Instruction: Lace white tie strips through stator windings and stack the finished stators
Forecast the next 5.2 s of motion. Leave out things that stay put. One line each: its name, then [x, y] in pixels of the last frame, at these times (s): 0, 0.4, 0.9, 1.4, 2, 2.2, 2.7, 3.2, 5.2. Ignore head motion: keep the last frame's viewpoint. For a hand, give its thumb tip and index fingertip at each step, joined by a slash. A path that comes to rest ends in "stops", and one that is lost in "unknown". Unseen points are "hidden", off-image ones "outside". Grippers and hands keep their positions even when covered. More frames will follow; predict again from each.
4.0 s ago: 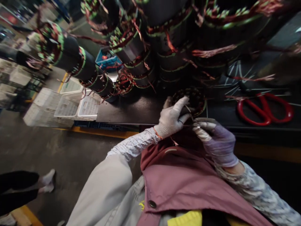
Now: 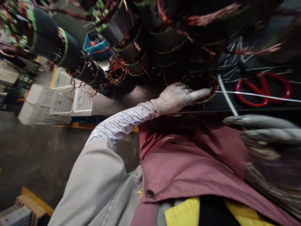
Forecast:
copper-wound stator: [200, 87] [200, 88] [201, 85] [202, 85] [201, 86] [200, 85] [200, 85] [201, 84] [192, 92]
white tie strip: [228, 96] [201, 118] [202, 105] [203, 107] [200, 108] [199, 107] [199, 107] [202, 109] hidden
left hand: [188, 100]/[203, 92] [191, 99]/[204, 90] [195, 99]/[204, 95] [196, 100]/[204, 101] [197, 100]/[203, 100] [198, 99]/[204, 99] [196, 101]/[205, 99] [202, 99]/[207, 97] [177, 101]/[182, 101]
right hand: [231, 135]/[231, 129] [209, 141]/[210, 141] [201, 116]/[203, 114] [203, 108]/[204, 110] [203, 107]/[204, 109] [205, 112]/[205, 114] [198, 101]/[202, 101] [231, 120]/[223, 118] [237, 85]/[227, 75]

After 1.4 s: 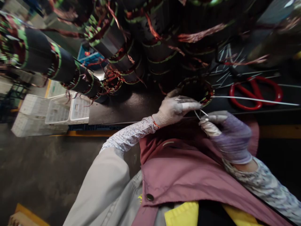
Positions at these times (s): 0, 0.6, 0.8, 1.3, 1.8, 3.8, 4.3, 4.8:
copper-wound stator: [197, 93] [196, 94] [195, 93] [195, 93] [196, 92] [188, 99] [190, 95] [195, 95]
left hand: [193, 107]/[200, 107] [194, 107]/[199, 107] [194, 107]/[200, 106] [192, 108]/[201, 106] [198, 107]/[203, 104] [174, 108]/[178, 108] [184, 110]/[186, 104] [187, 108]/[195, 95]
right hand: [200, 115]/[201, 117] [200, 115]/[201, 117] [202, 120]/[203, 121] [195, 109]/[199, 108] [229, 129]/[220, 125] [230, 94]/[219, 85] unknown

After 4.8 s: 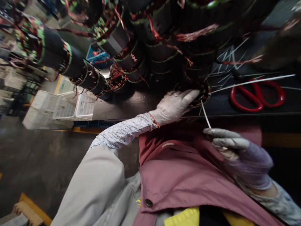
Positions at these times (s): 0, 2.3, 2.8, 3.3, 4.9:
copper-wound stator: [195, 94] [189, 95] [187, 100] [184, 102] [181, 103]
red-handled scissors: [253, 94] [253, 94] [249, 103] [237, 143] hidden
white tie strip: [206, 115] [198, 95] [212, 123] [212, 123] hidden
left hand: [187, 106]/[195, 94] [191, 109]/[194, 105] [188, 116]/[191, 106] [185, 118]/[186, 110] [182, 120]/[189, 97]
right hand: [217, 144]/[217, 143] [219, 64]/[207, 74] [230, 102]/[247, 87] [230, 132]/[229, 114] unknown

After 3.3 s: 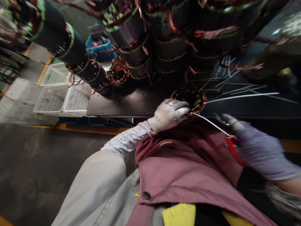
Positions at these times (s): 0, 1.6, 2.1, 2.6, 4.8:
copper-wound stator: [189, 102] [188, 104] [110, 68] hidden [112, 68]
left hand: [188, 117]/[188, 110] [186, 119]/[194, 97] [123, 73]/[115, 55] [124, 37]/outside unknown

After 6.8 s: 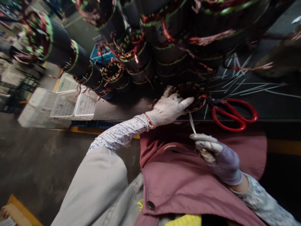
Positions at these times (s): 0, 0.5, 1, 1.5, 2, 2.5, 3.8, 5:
white tie strip: [192, 124] [188, 104] [192, 112] [192, 115] [193, 115] [194, 115] [214, 117] [244, 89]
left hand: [183, 111]/[193, 99] [184, 107]/[185, 90] [187, 110]/[196, 106] [189, 111]/[196, 106] [188, 112]/[196, 105] [188, 111]/[195, 105] [187, 108]/[193, 102] [176, 102]/[189, 100]
right hand: [201, 148]/[198, 147] [192, 119]/[192, 116] [189, 113]/[191, 115] [188, 114]/[190, 117] [190, 113]/[190, 117] [191, 116]/[192, 117] [220, 92]/[215, 81] unknown

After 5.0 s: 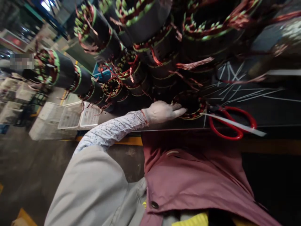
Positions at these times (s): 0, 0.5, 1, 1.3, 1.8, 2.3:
white tie strip: hidden [235, 102] [206, 131] [193, 132] [195, 132] [191, 107]
left hand: [174, 112]/[187, 110] [178, 117]/[186, 108] [179, 115]/[186, 111] [182, 119]/[186, 109] [183, 118]/[188, 107] [184, 115]/[185, 100]

